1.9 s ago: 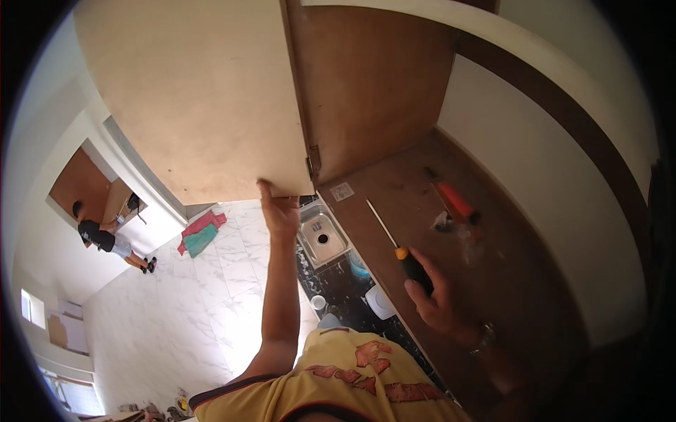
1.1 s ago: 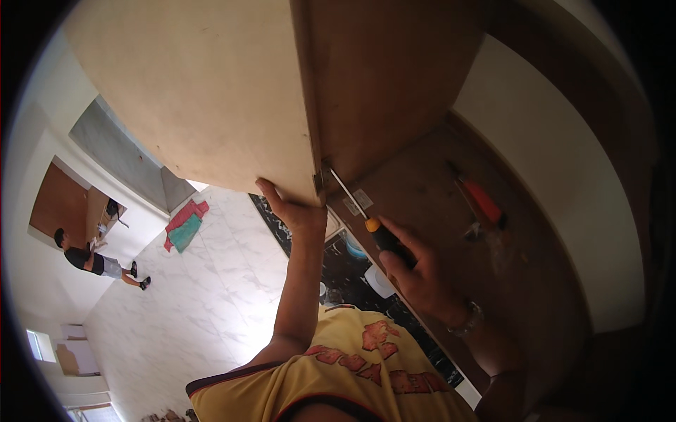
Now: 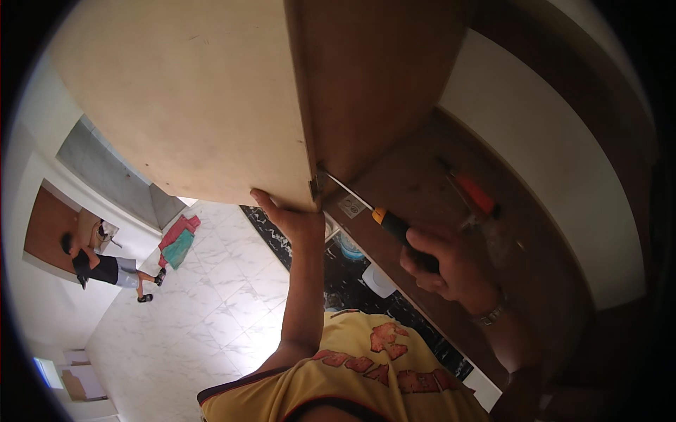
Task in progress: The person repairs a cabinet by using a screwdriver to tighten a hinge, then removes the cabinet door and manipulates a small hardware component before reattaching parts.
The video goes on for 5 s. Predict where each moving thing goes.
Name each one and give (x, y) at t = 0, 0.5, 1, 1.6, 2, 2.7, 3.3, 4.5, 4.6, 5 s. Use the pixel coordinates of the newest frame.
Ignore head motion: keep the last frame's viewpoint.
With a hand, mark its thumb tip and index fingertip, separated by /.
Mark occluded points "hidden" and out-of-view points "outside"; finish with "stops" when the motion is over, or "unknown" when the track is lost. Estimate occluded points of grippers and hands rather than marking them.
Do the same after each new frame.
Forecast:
black and yellow screwdriver: (381, 217) (388, 216) (386, 208) (391, 226) (388, 234) (388, 226) (388, 232) hidden hidden hidden
light plywood cabinet door: (190, 103) (176, 87) (162, 80) (156, 24) (160, 112) (166, 103) (170, 111) (192, 116) stops
left hand: (249, 194)/(269, 165) (246, 191)/(265, 160) (252, 190)/(269, 165) (264, 207)/(278, 179) (254, 217)/(267, 183) (254, 206)/(270, 176) stops
right hand: (413, 247)/(392, 221) (406, 247)/(402, 210) (409, 241)/(408, 212) (415, 240)/(415, 223) (419, 258)/(422, 228) (417, 247)/(418, 219) (413, 255)/(414, 231) (369, 185)/(357, 169) (358, 187)/(351, 170) (345, 200)/(341, 187)

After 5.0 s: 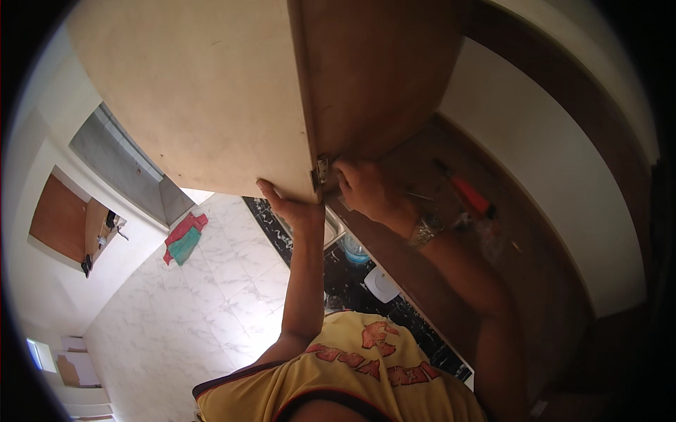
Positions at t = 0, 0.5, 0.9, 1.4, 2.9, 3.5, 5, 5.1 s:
black and yellow screwdriver: hidden (397, 166) (379, 191) (383, 185) (389, 217) (364, 154) (343, 171) (339, 171)
light plywood cabinet door: (203, 99) (207, 113) (216, 123) (220, 123) (208, 114) (215, 107) (205, 107) (202, 108)
right hand: (341, 181)/(338, 167) (436, 191)/(447, 167) (424, 216)/(425, 203) (428, 209)/(429, 194) (428, 239)/(431, 211) (350, 152)/(342, 126) (326, 168)/(335, 163) (327, 168)/(335, 163)

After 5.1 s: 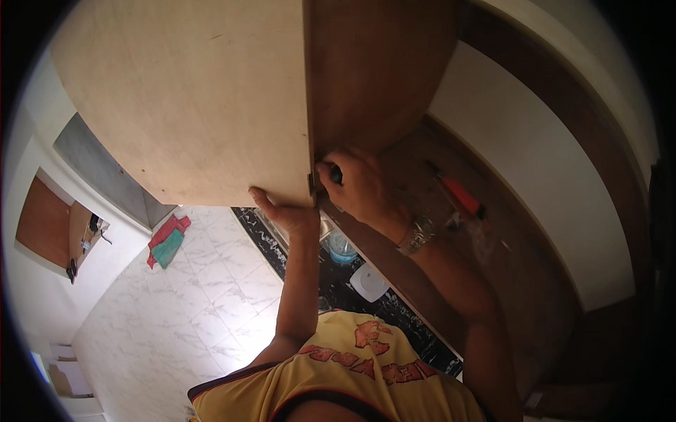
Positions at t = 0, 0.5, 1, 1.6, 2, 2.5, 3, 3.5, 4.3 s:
black and yellow screwdriver: (335, 174) (337, 174) (336, 180) (342, 176) (359, 146) hidden hidden hidden hidden
light plywood cabinet door: (193, 105) (195, 103) (193, 102) (194, 96) (189, 10) (207, 55) outside outside outside
left hand: (248, 191)/(268, 161) (249, 191)/(268, 160) (249, 192)/(269, 162) (251, 191)/(271, 164) (259, 192)/(277, 163) (237, 178)/(251, 151) (245, 174)/(259, 151) stops
right hand: (323, 170)/(331, 166) (322, 170)/(329, 165) (324, 175)/(332, 168) (325, 172)/(327, 153) (350, 165)/(342, 110) unknown

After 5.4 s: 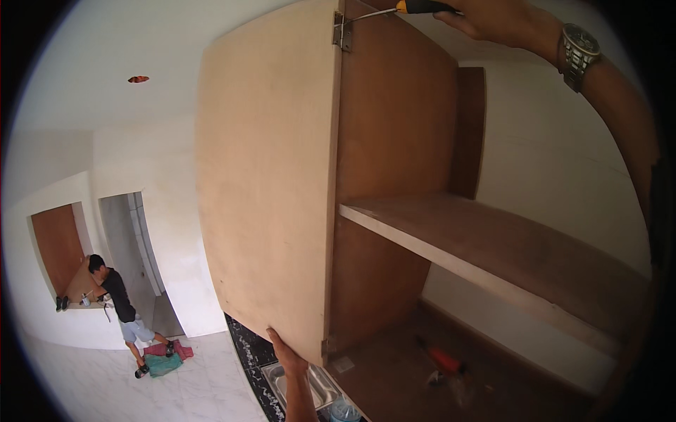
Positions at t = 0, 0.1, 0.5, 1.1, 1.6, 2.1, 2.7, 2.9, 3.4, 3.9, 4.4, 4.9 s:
black and yellow screwdriver: (404, 6) (403, 9) (387, 13) (363, 21) (477, 27) (411, 20) (411, 10) (410, 12) (411, 14) (407, 8) (417, 15) (479, 12)
light plywood cabinet door: (266, 177) (266, 177) (270, 184) (264, 186) (261, 183) (266, 190) (274, 189) (269, 189) (272, 190) (273, 192) (272, 192) (263, 193)
right hand: (437, 23)/(449, 13) (429, 8)/(441, 5) (437, 11)/outside outside outside/(440, 5) (456, 11)/(453, 23) outside/(444, 1) outside (460, 0)/outside outside outside/(453, 0) outside

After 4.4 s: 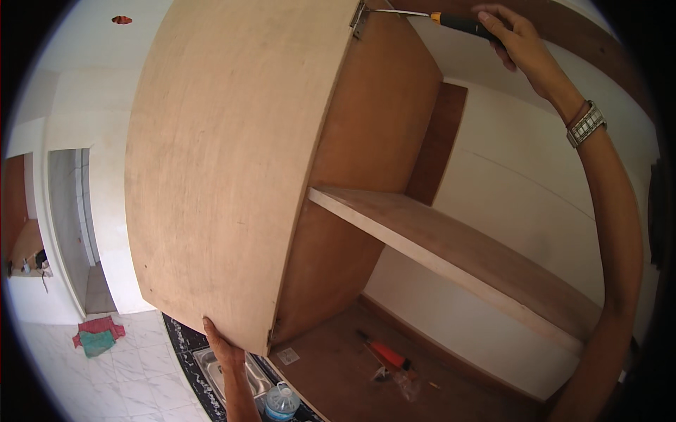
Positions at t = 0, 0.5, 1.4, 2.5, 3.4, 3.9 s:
black and yellow screwdriver: (437, 17) (503, 34) hidden (399, 7) (402, 15) (425, 21)
light plywood cabinet door: (226, 162) (216, 162) (204, 144) (198, 144) (204, 147) (204, 154)
right hand: (479, 9)/(475, 16) outside outside (474, 12)/(469, 11) (469, 15)/(463, 9) (455, 37)/(464, 49)

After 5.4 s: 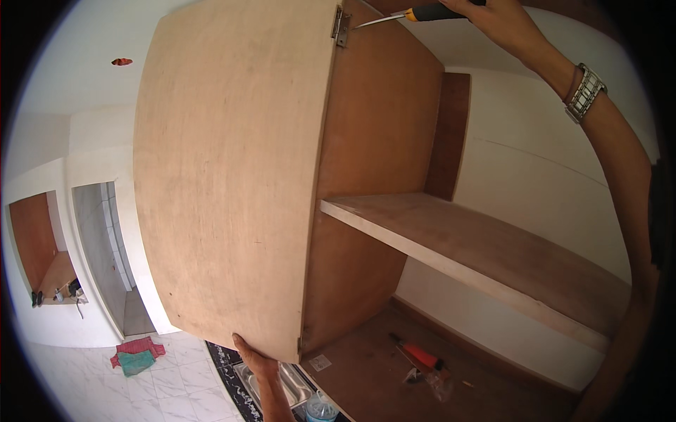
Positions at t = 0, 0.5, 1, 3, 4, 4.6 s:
black and yellow screwdriver: (413, 15) (404, 19) (401, 10) hidden hidden (361, 28)
light plywood cabinet door: (230, 179) (227, 182) (232, 182) (212, 168) (214, 173) hidden
right hand: outside/(460, 12) (444, 0)/(449, 20) outside/(438, 1) outside outside outside

